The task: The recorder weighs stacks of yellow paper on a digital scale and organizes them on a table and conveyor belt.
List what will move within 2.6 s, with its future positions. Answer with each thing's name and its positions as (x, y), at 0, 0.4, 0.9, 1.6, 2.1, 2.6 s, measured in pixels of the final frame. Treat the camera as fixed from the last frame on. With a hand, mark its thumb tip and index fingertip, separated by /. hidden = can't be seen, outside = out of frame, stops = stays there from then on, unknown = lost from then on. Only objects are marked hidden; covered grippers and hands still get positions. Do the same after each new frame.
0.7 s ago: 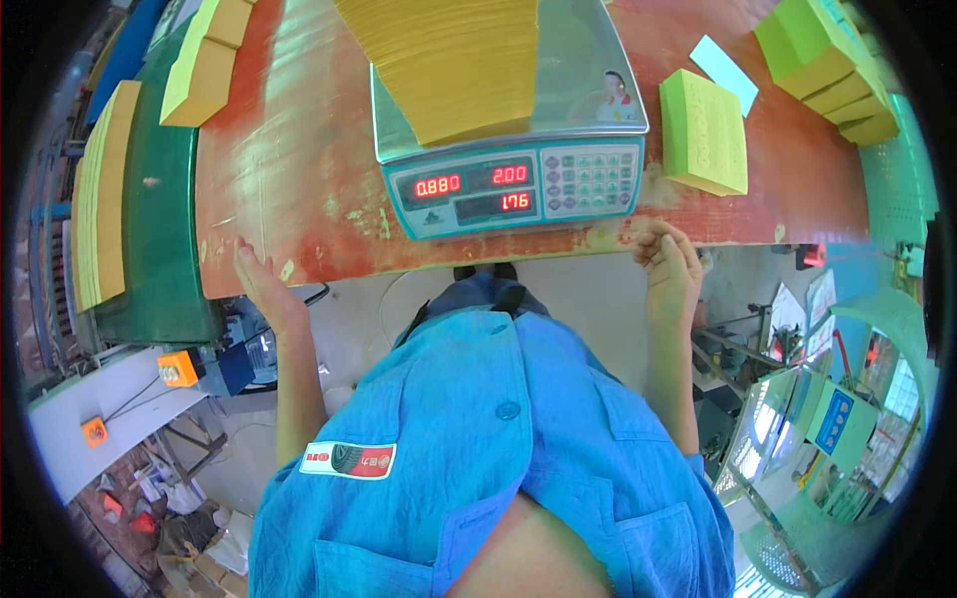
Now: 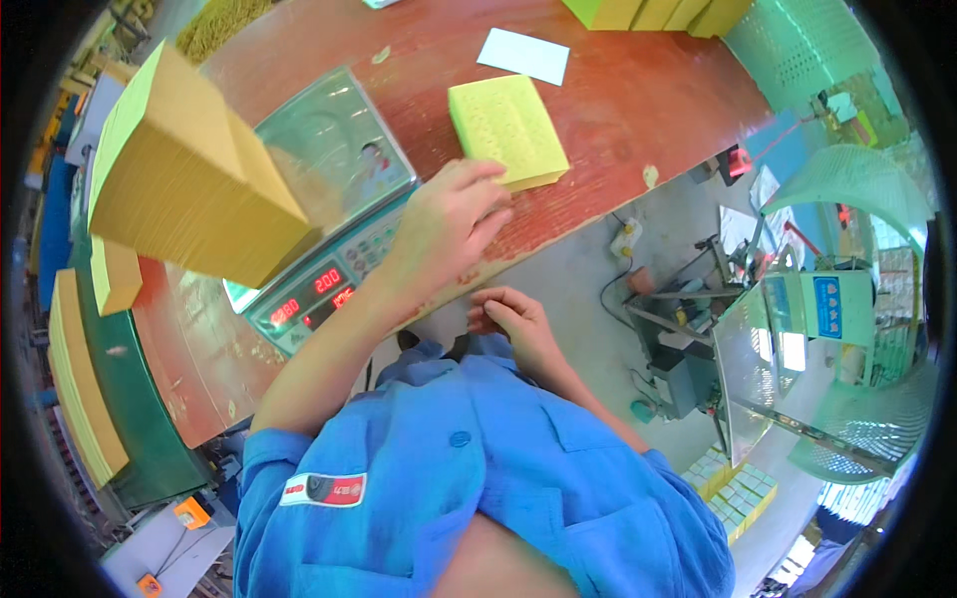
thin bundle of yellow paper sheets: (507, 127) (511, 121) (528, 143) (137, 59) (154, 85) (162, 86)
left hand: (496, 219)/(497, 199) (508, 178)/(506, 166) (522, 197)/(522, 193) (64, 167)/(82, 177) (100, 143)/(105, 165) (109, 144)/(113, 165)
right hand: (491, 303)/(477, 299) (585, 258)/(569, 254) (588, 181)/(564, 180) (166, 8)/(174, 24) (150, 54)/(167, 34) (170, 56)/(188, 29)

